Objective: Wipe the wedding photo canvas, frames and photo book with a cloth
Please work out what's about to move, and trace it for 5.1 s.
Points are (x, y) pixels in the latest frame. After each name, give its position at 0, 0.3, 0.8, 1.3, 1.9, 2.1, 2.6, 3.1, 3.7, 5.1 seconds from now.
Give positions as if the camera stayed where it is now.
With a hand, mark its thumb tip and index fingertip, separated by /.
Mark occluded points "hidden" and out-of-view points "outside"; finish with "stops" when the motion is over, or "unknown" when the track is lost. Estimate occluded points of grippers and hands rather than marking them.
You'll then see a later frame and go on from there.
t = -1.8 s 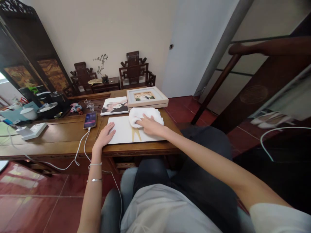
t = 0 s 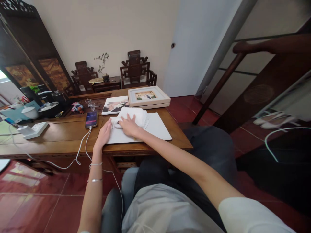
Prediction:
white cloth: (132, 118) (121, 128) (131, 116) (136, 115) (157, 127) (152, 114) (158, 128) (150, 111) (162, 134) (145, 116)
left hand: (111, 123)/(112, 119) (101, 120)/(107, 115) (116, 129)/(118, 124) stops
right hand: (126, 126)/(118, 124) (121, 141)/(112, 143) (130, 123)/(123, 125) (136, 116)/(132, 117) (168, 139)/(154, 141) (154, 124)/(144, 123) (165, 144)/(157, 144) (147, 118)/(144, 119) (170, 148)/(159, 150) (136, 120)/(131, 119)

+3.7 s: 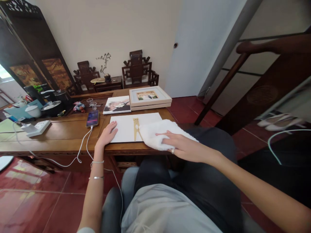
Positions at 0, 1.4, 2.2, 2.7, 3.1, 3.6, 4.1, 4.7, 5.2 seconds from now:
white cloth: (163, 134) (146, 116) (136, 117) (134, 133) (135, 119) (123, 125) (134, 117) (139, 113) (162, 131)
left hand: (117, 129)/(118, 124) (117, 129)/(118, 123) (117, 129)/(118, 123) (116, 129)/(119, 123) (116, 128)/(118, 123) (105, 120)/(109, 114) (118, 128)/(119, 123) stops
right hand: (170, 148)/(160, 150) (137, 120)/(132, 119) (135, 125)/(131, 127) (137, 147)/(127, 148) (138, 129)/(131, 130) (120, 138)/(113, 139) (130, 124)/(128, 125) (131, 113)/(131, 113) (160, 139)/(164, 145)

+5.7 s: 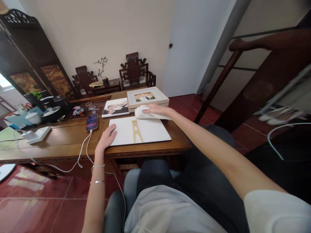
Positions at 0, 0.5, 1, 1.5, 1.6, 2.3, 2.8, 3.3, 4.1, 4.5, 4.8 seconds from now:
white cloth: (150, 113) (160, 135) (151, 113) (160, 133) (159, 133) (155, 124) (148, 118) (141, 137) (138, 133) (134, 122) (123, 126)
left hand: (117, 131)/(117, 126) (117, 132)/(118, 126) (117, 132)/(118, 126) (117, 131)/(117, 126) (117, 131)/(118, 126) (117, 132)/(118, 126) (117, 132)/(118, 126) (117, 132)/(118, 126) (117, 132)/(118, 126) (116, 130)/(117, 125) (107, 123)/(109, 118)
right hand: (144, 112)/(142, 113) (159, 144)/(161, 148) (145, 116)/(142, 115) (164, 146)/(158, 149) (166, 146)/(160, 149) (158, 138)/(148, 139) (146, 128)/(135, 125) (145, 151)/(130, 154) (137, 148)/(126, 147) (130, 134)/(123, 131) (121, 140)/(115, 140)

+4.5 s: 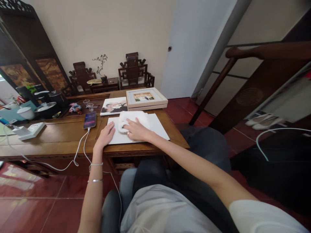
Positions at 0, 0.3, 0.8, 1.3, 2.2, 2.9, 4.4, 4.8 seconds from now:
white cloth: (134, 121) (122, 124) (132, 120) (122, 116) (154, 124) (158, 129) (150, 117) (152, 118)
left hand: (115, 128)/(116, 123) (106, 121)/(108, 116) (116, 128)/(117, 124) stops
right hand: (129, 133)/(122, 130) (120, 139)/(113, 138) (131, 129)/(126, 131) (115, 121)/(114, 118) (158, 131)/(153, 135) (163, 137)/(158, 142) (153, 123)/(152, 126) (155, 127)/(151, 130)

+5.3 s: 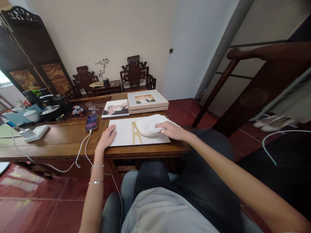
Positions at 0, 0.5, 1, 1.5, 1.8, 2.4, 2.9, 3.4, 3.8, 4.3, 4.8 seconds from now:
white cloth: (154, 125) (155, 121) (152, 122) (155, 125) (155, 131) (146, 131) (139, 119) (139, 139) (136, 119) (131, 135) (123, 119)
left hand: (116, 131)/(117, 127) (116, 132)/(117, 127) (116, 131)/(117, 127) (116, 131)/(117, 127) (116, 132)/(117, 127) (116, 132)/(117, 126) (116, 132)/(117, 126) (116, 132)/(117, 126) (110, 125)/(111, 120) (110, 125)/(113, 122) (115, 130)/(118, 127)
right hand: (160, 132)/(160, 135) (158, 128)/(158, 131) (157, 129)/(156, 132) (158, 133)/(155, 137) (162, 140)/(161, 145) (143, 143)/(136, 144) (137, 127)/(132, 129) (143, 151)/(137, 156) (127, 126)/(122, 125) (137, 145)/(135, 151) (119, 121)/(115, 123)

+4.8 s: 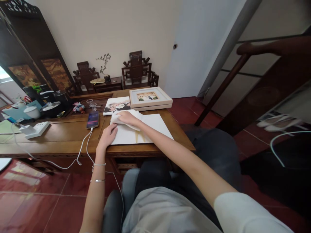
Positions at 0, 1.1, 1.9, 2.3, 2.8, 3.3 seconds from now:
white cloth: (125, 117) (159, 126) (162, 135) (157, 113) (162, 126) (164, 124)
left hand: (117, 128)/(119, 125) (117, 129)/(118, 125) (117, 129)/(118, 125) (117, 129)/(118, 125) (114, 127)/(109, 120) (104, 118)/(102, 114)
right hand: (121, 118)/(117, 121) (164, 133)/(166, 135) (172, 146)/(173, 151) (154, 119)/(153, 121) (170, 137)/(177, 139) (160, 138)/(156, 136)

